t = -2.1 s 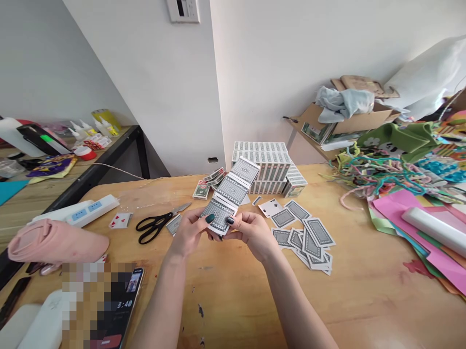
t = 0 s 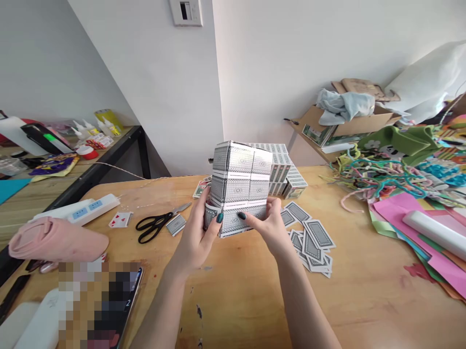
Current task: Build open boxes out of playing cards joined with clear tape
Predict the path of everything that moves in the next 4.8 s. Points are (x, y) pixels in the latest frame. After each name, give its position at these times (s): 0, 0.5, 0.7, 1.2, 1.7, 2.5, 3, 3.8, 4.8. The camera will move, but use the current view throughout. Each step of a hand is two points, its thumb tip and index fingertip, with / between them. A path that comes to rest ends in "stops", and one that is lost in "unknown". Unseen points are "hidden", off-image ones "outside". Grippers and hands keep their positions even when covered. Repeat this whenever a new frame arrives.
open box made of playing cards: (241, 187) (249, 189) (250, 189) (250, 189) (253, 190) (255, 189) (252, 191) (256, 212) (255, 203)
six of hearts playing card: (212, 216) (215, 215) (215, 214) (214, 212) (221, 213) (220, 209) (205, 213) (209, 228) (231, 232)
right hand: (241, 214)/(258, 201) (250, 211)/(259, 191) (247, 212)/(255, 192) (248, 211)/(257, 190) (255, 209)/(261, 191) (257, 208)/(260, 191) (259, 208)/(257, 192) (264, 218)/(254, 204) (265, 209)/(261, 195)

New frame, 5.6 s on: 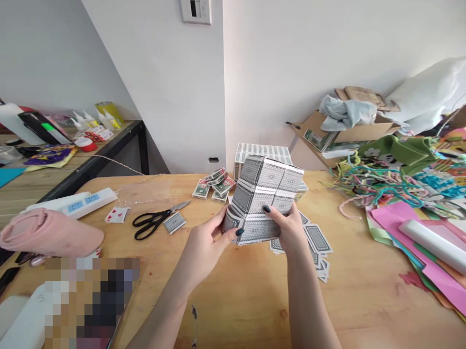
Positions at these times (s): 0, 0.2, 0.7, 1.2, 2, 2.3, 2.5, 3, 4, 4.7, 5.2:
open box made of playing cards: (265, 199) (267, 198) (273, 196) (274, 196) (274, 197) stops
six of hearts playing card: (233, 222) (232, 220) (231, 209) (230, 210) (231, 210) (231, 210) (231, 210) (231, 214) (229, 212) (231, 211) (234, 209)
left hand: (237, 229)/(231, 205) (236, 227)/(232, 203) (234, 219)/(229, 197) (236, 217)/(229, 198) (234, 214)/(228, 198) (235, 214)/(228, 199) (235, 215)/(229, 202) (238, 218)/(233, 199) (231, 216)/(230, 197) (236, 213)/(230, 196) (236, 215)/(232, 199)
right hand: (265, 207)/(275, 189) (265, 207)/(278, 188) (266, 203)/(288, 187) (267, 202)/(289, 187) (267, 201)/(288, 189) stops

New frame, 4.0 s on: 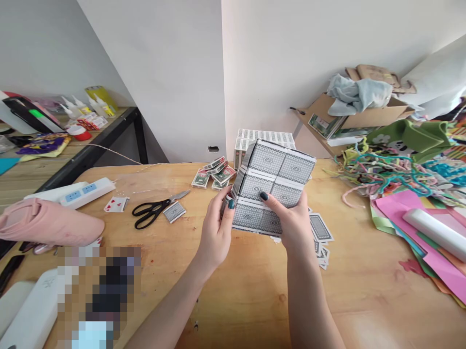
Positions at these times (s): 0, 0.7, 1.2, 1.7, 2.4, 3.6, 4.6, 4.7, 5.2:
open box made of playing cards: (272, 187) (273, 188) (273, 188) (274, 187) (277, 186) (275, 187) (267, 187) (266, 185) (246, 192)
six of hearts playing card: (229, 202) (231, 200) (233, 198) (233, 198) (230, 206) (232, 212) (224, 208) (222, 205) (193, 201)
left hand: (230, 205)/(229, 186) (235, 203)/(229, 185) (235, 205)/(231, 188) (233, 206)/(232, 191) (237, 208)/(232, 188) (237, 210)/(234, 195) (231, 206)/(225, 189) (229, 205)/(216, 184) (209, 204)/(201, 188)
right hand: (265, 194)/(288, 178) (266, 194)/(288, 180) (266, 194)/(288, 179) (267, 194)/(289, 177) (270, 193)/(288, 176) (267, 196)/(289, 177) (262, 195)/(282, 177) (261, 195)/(281, 177) (268, 190)/(273, 176)

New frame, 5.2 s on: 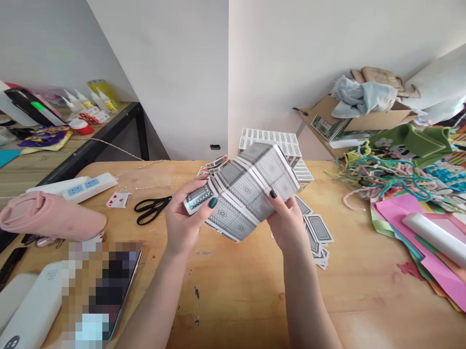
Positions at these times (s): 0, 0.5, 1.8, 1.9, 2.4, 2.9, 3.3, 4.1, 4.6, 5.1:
open box made of playing cards: (251, 191) (230, 251) (242, 200) (246, 193) (264, 196) (242, 216) (238, 221) (217, 204) (227, 207) (229, 205)
six of hearts playing card: (199, 199) (229, 231) (308, 188) (319, 189) (307, 188) (289, 186) (271, 193) (250, 201) (250, 198) (246, 196)
left hand: (214, 202)/(206, 186) (230, 253)/(238, 222) (215, 232)/(240, 228) (216, 233)/(240, 238) (244, 252)/(268, 254) (224, 206)/(228, 203) (223, 199)/(207, 189) (211, 200)/(187, 187) (227, 208)/(200, 190) (230, 209)/(201, 192)
right hand: (273, 190)/(277, 176) (231, 254)/(225, 213) (289, 189)/(287, 205) (298, 189)/(294, 201) (289, 191)/(286, 197) (273, 189)/(267, 187) (286, 203)/(271, 184) (256, 196)/(262, 195) (254, 195)/(261, 197) (250, 197)/(252, 192)

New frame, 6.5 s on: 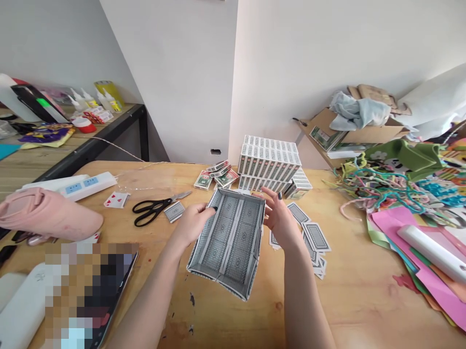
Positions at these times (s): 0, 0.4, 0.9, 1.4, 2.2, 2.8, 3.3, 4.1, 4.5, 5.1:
open box made of playing cards: (228, 239) (223, 252) (223, 259) (232, 237) (223, 274) (228, 263) (230, 245) (234, 226) (235, 227) (239, 201)
left hand: (216, 210)/(213, 215) (215, 213)/(220, 215) (217, 216)/(212, 227) (214, 226)/(218, 226) (226, 228)/(231, 227) (226, 231)/(225, 237) (207, 223)/(211, 220) (212, 202)/(210, 209) (213, 201)/(210, 208) (213, 217)/(206, 195)
right hand: (271, 197)/(258, 191) (243, 217)/(236, 211) (241, 213)/(236, 221) (257, 212)/(264, 224) (241, 224)/(230, 221) (245, 223)/(241, 229) (249, 214)/(251, 224) (259, 197)/(271, 216) (261, 197)/(263, 214) (283, 197)/(265, 194)

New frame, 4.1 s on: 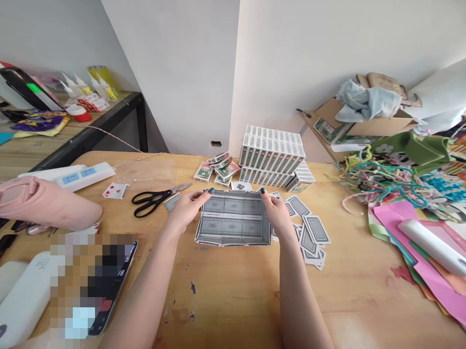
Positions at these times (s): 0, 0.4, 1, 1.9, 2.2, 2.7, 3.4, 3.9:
open box made of playing cards: (234, 218) (235, 219) (240, 193) (241, 191) (237, 193) (236, 201) (238, 206) (238, 216)
left hand: (212, 194)/(211, 200) (213, 192)/(210, 200) (214, 209)/(206, 186) (222, 208)/(204, 176) (205, 198)/(197, 170) (208, 194)/(208, 183) (216, 217)/(219, 194) (234, 232)/(226, 187)
right hand: (261, 190)/(272, 208) (262, 190)/(264, 206) (286, 189)/(267, 186) (279, 195)/(272, 177) (276, 198)/(271, 176) (277, 200)/(273, 179) (261, 219)/(266, 184) (246, 234)/(247, 201)

